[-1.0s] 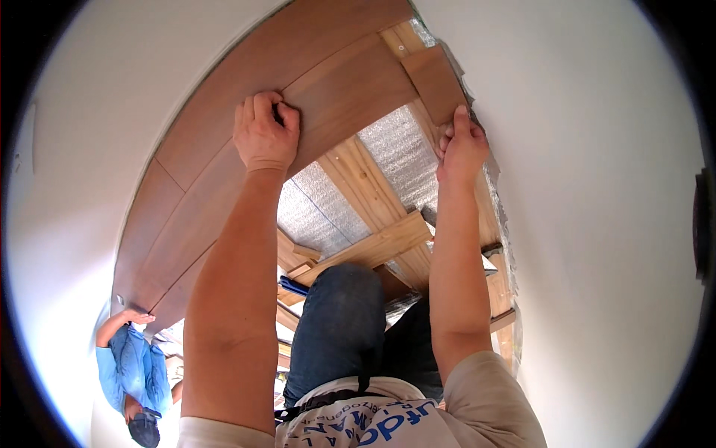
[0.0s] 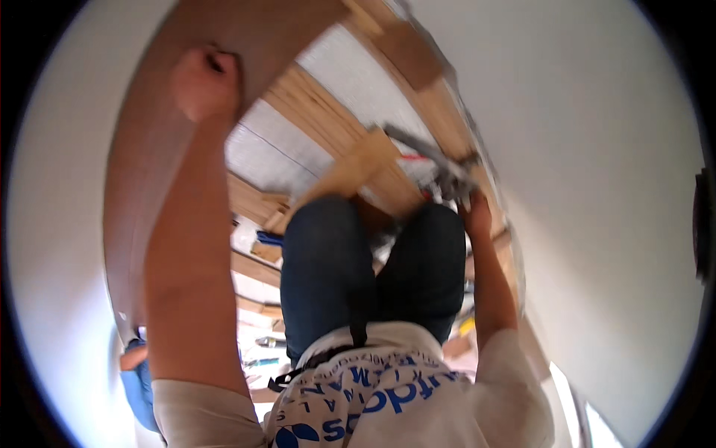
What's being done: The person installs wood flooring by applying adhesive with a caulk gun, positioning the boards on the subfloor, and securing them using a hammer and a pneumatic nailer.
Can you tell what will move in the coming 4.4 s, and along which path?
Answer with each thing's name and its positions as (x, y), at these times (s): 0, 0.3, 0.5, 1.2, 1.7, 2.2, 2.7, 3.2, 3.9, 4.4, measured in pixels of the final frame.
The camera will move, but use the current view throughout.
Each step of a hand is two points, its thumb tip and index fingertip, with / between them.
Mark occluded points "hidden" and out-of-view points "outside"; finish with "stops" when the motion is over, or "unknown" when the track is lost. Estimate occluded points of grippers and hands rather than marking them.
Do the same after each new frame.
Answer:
claw hammer with yellowish handle: (464, 202) (480, 212) (497, 228) (319, 23) outside outside outside outside (453, 166) (416, 154)
long brown floorboard: (196, 118) (211, 118) (217, 104) (210, 116) stops
right hand: (461, 204)/(470, 193) (482, 229)/(495, 222) (498, 247)/(511, 239) (400, 99)/(397, 91) (390, 47)/(382, 66) (389, 43)/(381, 64) (394, 51)/(390, 77) (404, 42)/(388, 57) (465, 192)/(472, 192) (428, 90)/(451, 94)

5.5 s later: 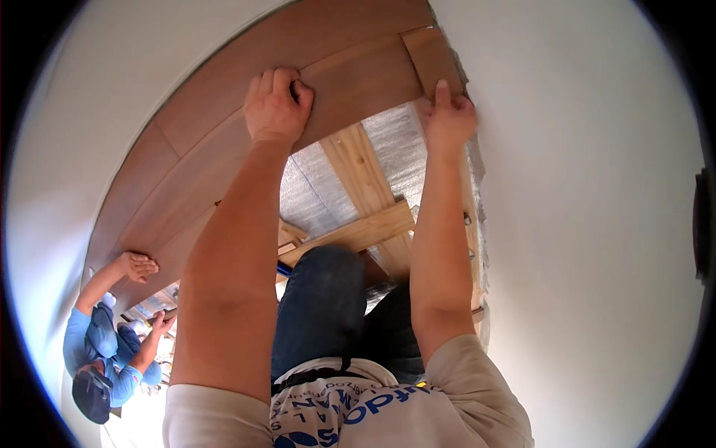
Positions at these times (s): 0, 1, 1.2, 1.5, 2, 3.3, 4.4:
small brown flooring offcut: (432, 60) (421, 48) (420, 49) (424, 47) (426, 59) stops
claw hammer with yellowish handle: (437, 239) (437, 239) (437, 239) (437, 239) (437, 239) (456, 247) (401, 164)
right hand: (442, 81)/(440, 97) (418, 66)/(434, 43) (422, 73)/(432, 49) (435, 69)/(425, 62) (431, 110)/(422, 98) (450, 252)/(464, 243) (404, 138)/(400, 146)

